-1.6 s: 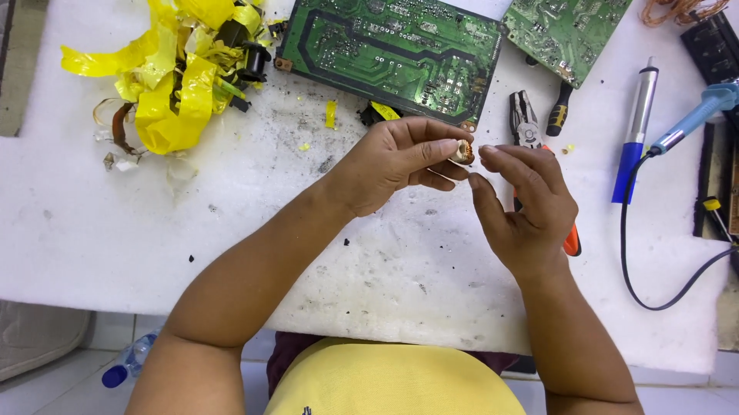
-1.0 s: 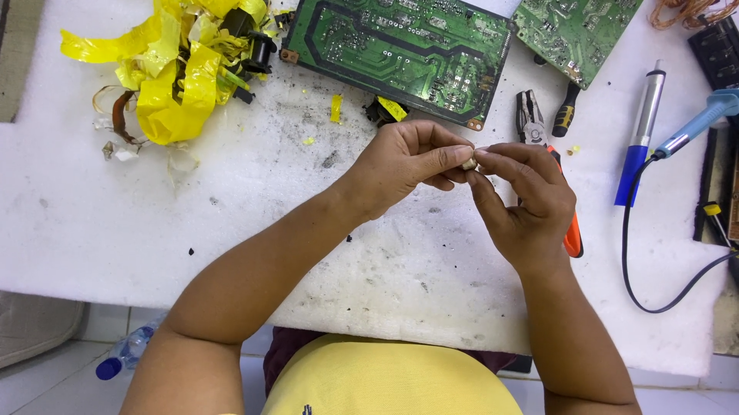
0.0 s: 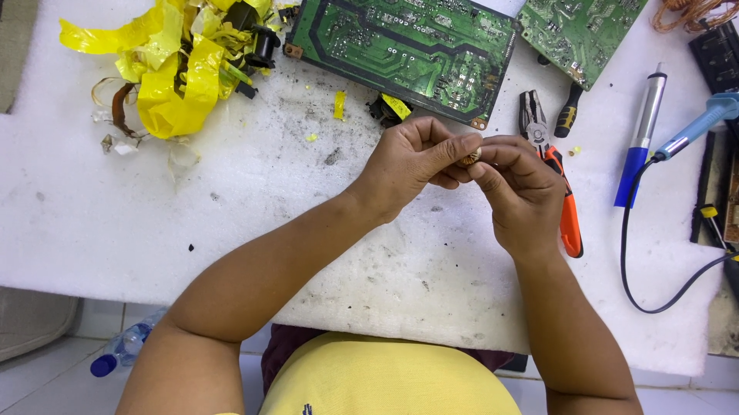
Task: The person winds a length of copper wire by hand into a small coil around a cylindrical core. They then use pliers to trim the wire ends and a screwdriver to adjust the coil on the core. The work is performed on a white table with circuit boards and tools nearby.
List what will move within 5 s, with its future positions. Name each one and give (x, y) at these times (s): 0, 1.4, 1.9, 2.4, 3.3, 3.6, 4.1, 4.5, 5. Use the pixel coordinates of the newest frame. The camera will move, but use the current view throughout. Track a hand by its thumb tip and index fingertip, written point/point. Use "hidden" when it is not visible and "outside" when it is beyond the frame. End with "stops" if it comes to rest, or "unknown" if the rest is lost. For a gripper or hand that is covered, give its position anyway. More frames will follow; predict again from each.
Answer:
small copper wire coil on a white core: (471, 154) (427, 98) (433, 102) (442, 113) (463, 131) (468, 128) (465, 131) stops
screwdriver with black and yellow handle: (574, 97) (545, 147) (491, 181) (490, 196) (480, 212) (486, 213) stops
left hand: (475, 137)/(463, 148) (419, 86)/(427, 92) (428, 84)/(430, 94) (439, 96)/(443, 103) (459, 119)/(461, 121) (465, 129)/(464, 124) (461, 123)/(461, 123) (462, 124)/(462, 118) (462, 128)/(462, 116)
right hand: (472, 162)/(473, 154) (525, 179)/(515, 162) (478, 179)/(476, 143) (493, 179)/(502, 125) (479, 177)/(474, 124) (489, 171)/(483, 120) (483, 182)/(479, 122) (483, 181)/(474, 125) (479, 181)/(472, 130)

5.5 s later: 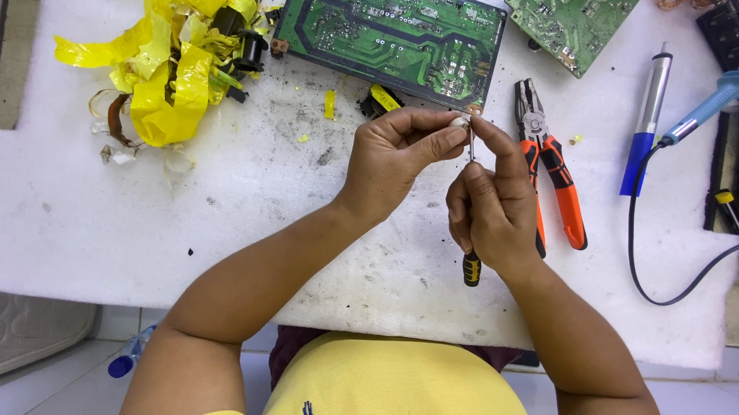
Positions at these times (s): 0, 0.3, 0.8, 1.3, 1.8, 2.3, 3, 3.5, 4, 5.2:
small copper wire coil on a white core: (461, 124) (463, 125) (466, 132) (458, 129) (465, 138) (475, 150) (469, 149) (470, 157) (467, 141) (469, 143)
screwdriver with black and yellow handle: (472, 207) (485, 207) (518, 196) (565, 156) (558, 137) stops
left hand: (459, 131)/(458, 113) (454, 122)/(462, 109) (450, 126)/(467, 114) (445, 128)/(463, 104) (461, 151)/(470, 116) (470, 160)/(482, 130) (465, 156)/(477, 129) (463, 160)/(477, 137) (458, 148)/(471, 129) (464, 150)/(475, 123)
right hand: (478, 167)/(476, 118) (494, 159)/(489, 108) (518, 146)/(504, 100) (567, 101)/(572, 66) (483, 150)/(487, 135) (484, 152)/(483, 151) (485, 152)/(487, 146) (474, 174)/(483, 172) (565, 186)/(498, 203) (474, 159)/(472, 154)

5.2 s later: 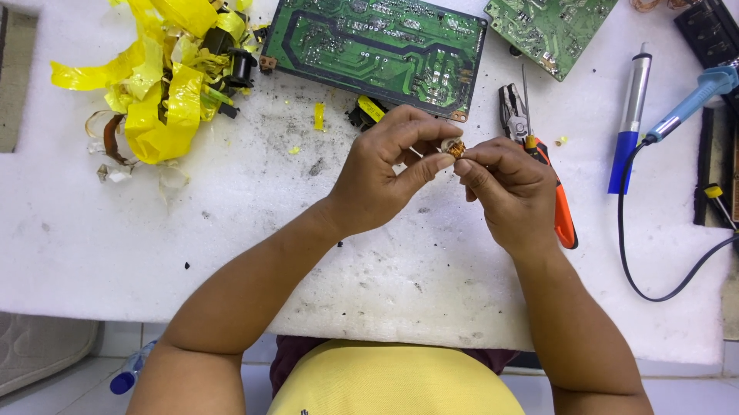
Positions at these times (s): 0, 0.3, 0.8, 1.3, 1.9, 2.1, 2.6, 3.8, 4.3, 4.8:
small copper wire coil on a white core: (454, 148) (450, 151) (462, 166) (433, 127) (450, 153) (451, 151) (455, 157) (451, 150) stops
left hand: (448, 155)/(457, 129) (447, 159)/(453, 135) (456, 171)/(462, 148) (429, 134)/(435, 112) (444, 157)/(455, 141) (446, 157)/(453, 133) (446, 160)/(458, 140) (445, 155)/(457, 137) (442, 153)/(454, 145) (450, 161)/(451, 139)
right hand: (460, 163)/(458, 158) (456, 160)/(469, 134) (462, 185)/(485, 195) (496, 191)/(446, 197) (459, 163)/(453, 164) (453, 155)/(456, 156) (461, 161)/(460, 168) (468, 152)/(466, 150) stops

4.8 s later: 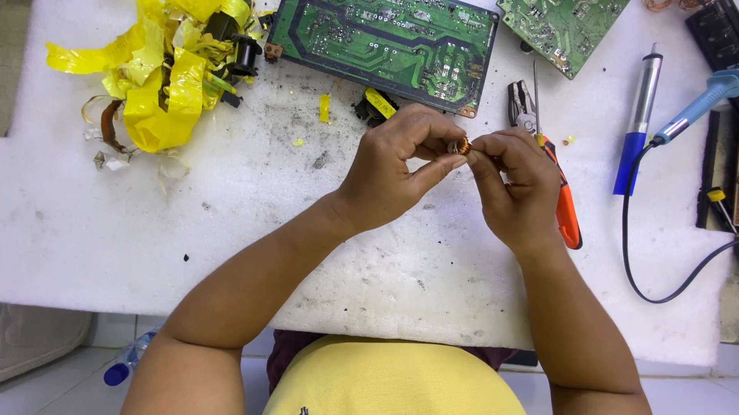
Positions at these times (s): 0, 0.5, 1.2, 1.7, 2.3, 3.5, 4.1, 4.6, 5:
small copper wire coil on a white core: (460, 146) (457, 150) (453, 147) (460, 151) (464, 149) (442, 120) (449, 119) stops
screwdriver with black and yellow handle: (540, 141) (540, 141) (540, 141) (540, 141) (540, 141) (545, 144) (471, 190) (454, 206) (457, 208)
left hand: (459, 156)/(462, 135) (457, 158)/(463, 139) (455, 152)/(461, 134) (456, 154)/(465, 132) (454, 149)/(462, 136) (442, 136)/(450, 108) (449, 136)/(451, 104) stops
right hand: (476, 147)/(473, 149) (472, 140)/(474, 137) (472, 154)/(466, 144) (464, 158)/(470, 147) (464, 160)/(469, 143) (554, 116)/(548, 90) (478, 172)/(475, 121) (461, 180)/(468, 117) (460, 179)/(467, 117)

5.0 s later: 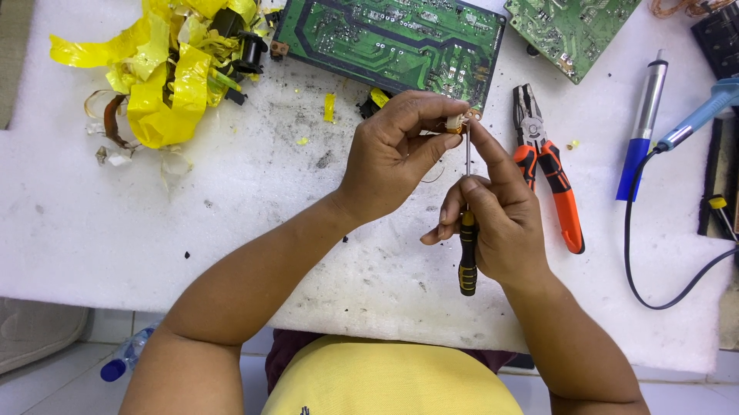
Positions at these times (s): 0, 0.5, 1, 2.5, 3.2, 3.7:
small copper wire coil on a white core: (456, 123) (457, 128) (456, 127) (453, 133) (448, 115) (446, 104)
screwdriver with black and yellow handle: (469, 212) (459, 210) (454, 210) (449, 208) (479, 175) (480, 157)
left hand: (454, 137)/(461, 106) (457, 139)/(461, 112) (458, 141)/(460, 115) (457, 142)/(462, 114) (451, 133)/(443, 88) (437, 116)/(449, 92)
right hand: (466, 182)/(474, 120) (461, 182)/(474, 121) (463, 182)/(474, 123) (462, 182)/(468, 125) (478, 162)/(480, 129) (492, 159)/(497, 129)

